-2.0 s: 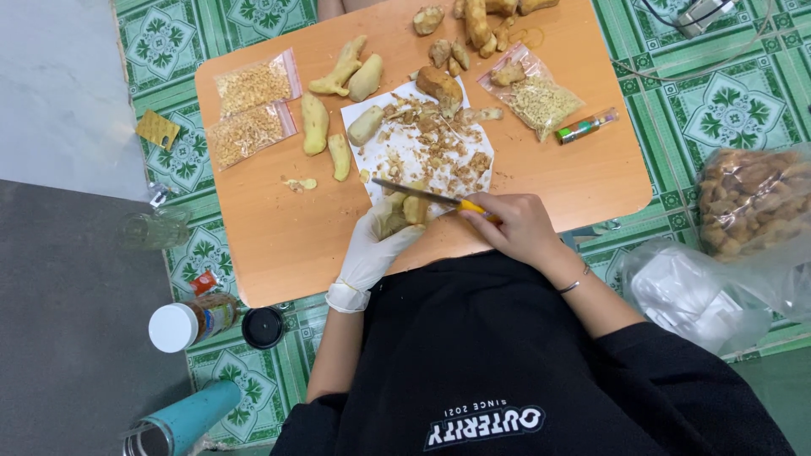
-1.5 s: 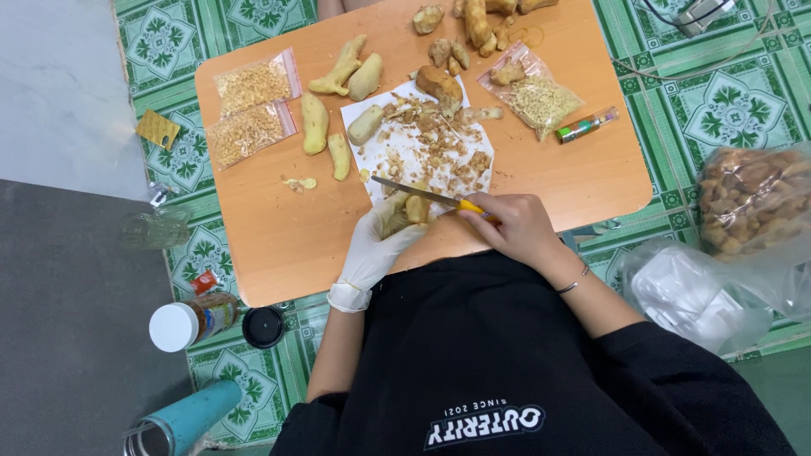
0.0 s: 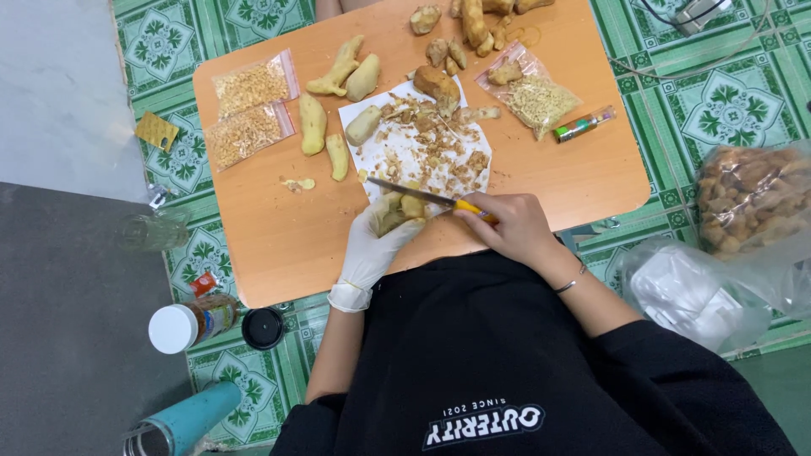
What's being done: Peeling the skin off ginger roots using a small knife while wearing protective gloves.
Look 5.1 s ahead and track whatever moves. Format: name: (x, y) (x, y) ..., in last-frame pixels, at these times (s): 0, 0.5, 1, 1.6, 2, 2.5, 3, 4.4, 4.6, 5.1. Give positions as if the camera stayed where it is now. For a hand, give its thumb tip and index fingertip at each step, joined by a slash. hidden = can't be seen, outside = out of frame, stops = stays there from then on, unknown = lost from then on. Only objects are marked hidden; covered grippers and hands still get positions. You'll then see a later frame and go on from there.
small knife with yellow handle: (432, 198) (434, 207) (432, 214) (434, 204) (435, 213) (435, 214) (445, 222) (436, 212) stops
right hand: (465, 214)/(465, 206) (462, 221)/(464, 211) (464, 225)/(462, 215) (463, 219)/(464, 208) (464, 225)/(464, 216) (464, 226)/(465, 223) (479, 230)/(475, 237) (466, 222)/(466, 215) stops

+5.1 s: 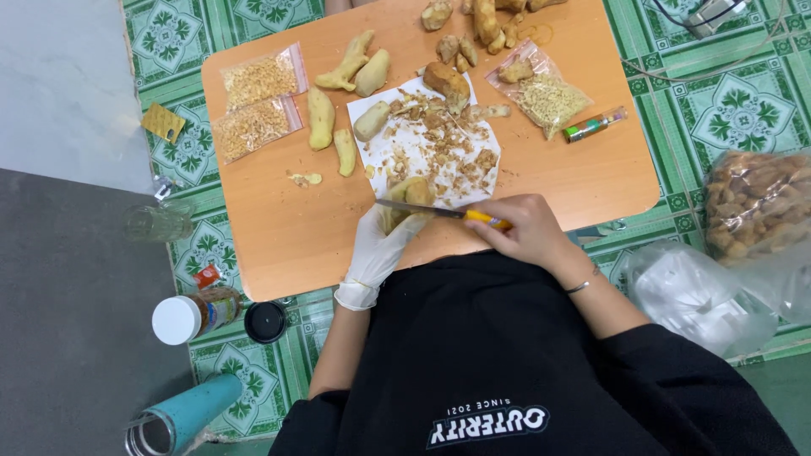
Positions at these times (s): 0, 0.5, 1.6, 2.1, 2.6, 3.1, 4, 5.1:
small knife with yellow handle: (442, 213) (447, 195) (449, 194) (442, 199) (446, 196) (443, 193) (446, 195) (434, 215)
left hand: (428, 219)/(417, 190) (428, 221)/(413, 187) (408, 210)/(402, 183) (420, 216)/(409, 181) (425, 222)/(413, 181) (421, 222)/(411, 185) (424, 215)/(414, 176) (437, 231)/(421, 191)
right hand: (472, 225)/(472, 215) (473, 212)/(476, 205) (476, 210)/(480, 205) (476, 214)/(473, 200) (474, 213)/(471, 199) (474, 213)/(470, 197) (475, 212)/(477, 204) (464, 225)/(467, 211)

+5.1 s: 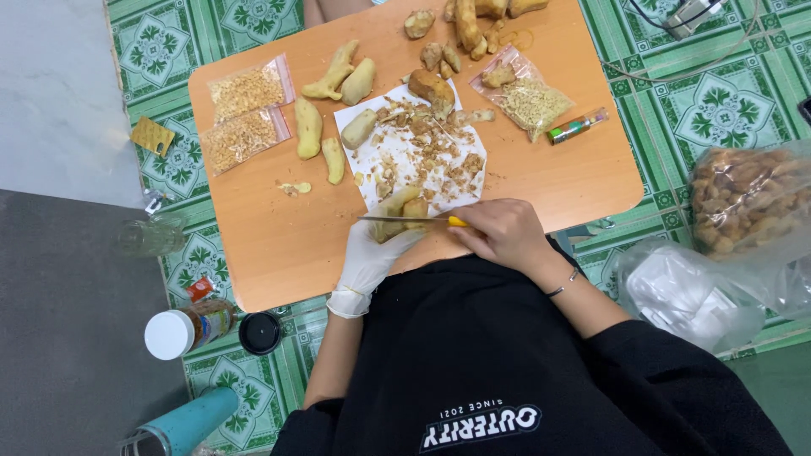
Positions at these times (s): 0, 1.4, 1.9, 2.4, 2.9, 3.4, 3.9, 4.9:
small knife with yellow handle: (424, 219) (439, 191) (455, 190) (437, 194) (434, 221) (433, 212) (430, 204) (438, 198)
partly peeled knobby ginger root: (399, 213) (398, 212) (394, 210) (398, 213) (398, 212) (397, 212) (394, 213) (373, 205)
left hand: (427, 235)/(411, 195) (424, 235)/(404, 192) (420, 230)/(399, 189) (421, 229)/(407, 191) (425, 235)/(407, 190) (424, 237)/(403, 198) (422, 229)/(400, 197) (409, 213)/(384, 179)
right hand: (454, 228)/(456, 214) (469, 210)/(472, 199) (475, 211)/(482, 202) (464, 209)/(485, 215) (454, 225)/(482, 225) (459, 222)/(475, 215) (457, 215)/(466, 202) (461, 210)/(477, 200)

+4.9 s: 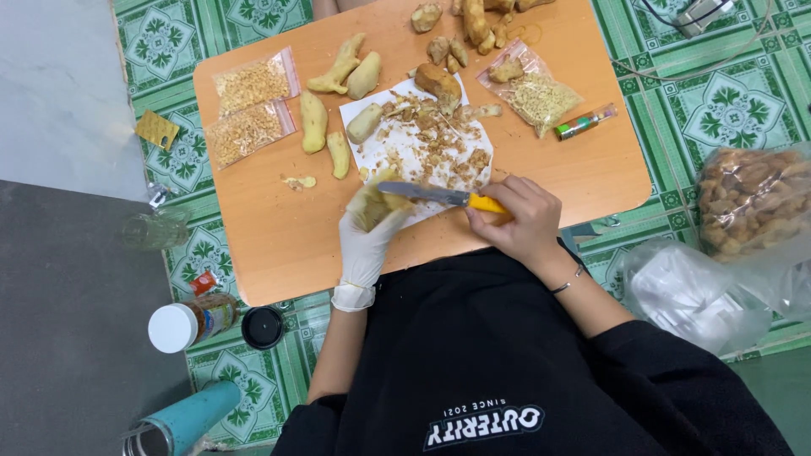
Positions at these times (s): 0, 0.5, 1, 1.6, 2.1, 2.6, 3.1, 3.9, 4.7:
partly peeled knobby ginger root: (378, 201) (364, 192) (365, 195) (366, 193) (367, 196) (366, 197) (373, 199) (393, 205) (396, 204)
left hand: (414, 209)/(390, 175) (392, 197)/(367, 165) (391, 199)/(369, 171) (393, 199)/(366, 165) (393, 203)/(374, 171) (389, 202)/(375, 175) (391, 201)/(375, 173) (419, 222)/(402, 187) (427, 222)/(407, 186)

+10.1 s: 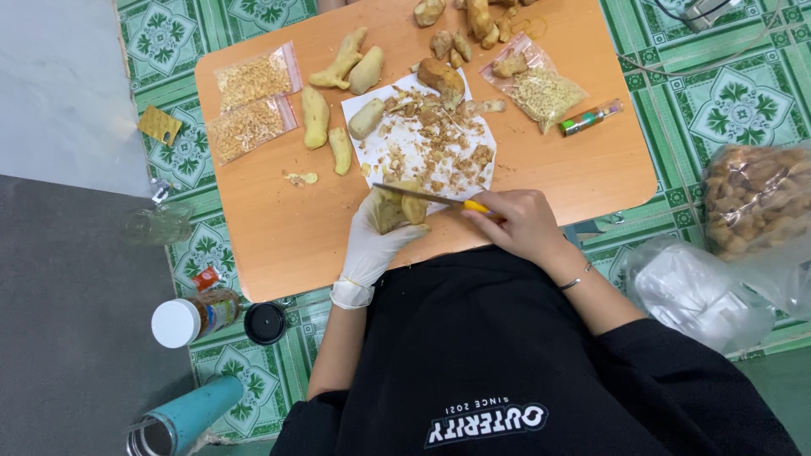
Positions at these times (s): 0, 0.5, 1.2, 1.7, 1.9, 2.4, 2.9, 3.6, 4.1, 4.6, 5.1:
small knife with yellow handle: (437, 199) (437, 198) (438, 202) (437, 198) (438, 213) (435, 217) (442, 207) (437, 200) stops
left hand: (430, 231)/(408, 189) (429, 229)/(405, 185) (424, 224)/(404, 190) (425, 228)/(407, 190) (426, 225)/(405, 184) (425, 232)/(408, 187) (420, 227)/(409, 200) (429, 231)/(410, 193) (422, 232)/(412, 205) stops

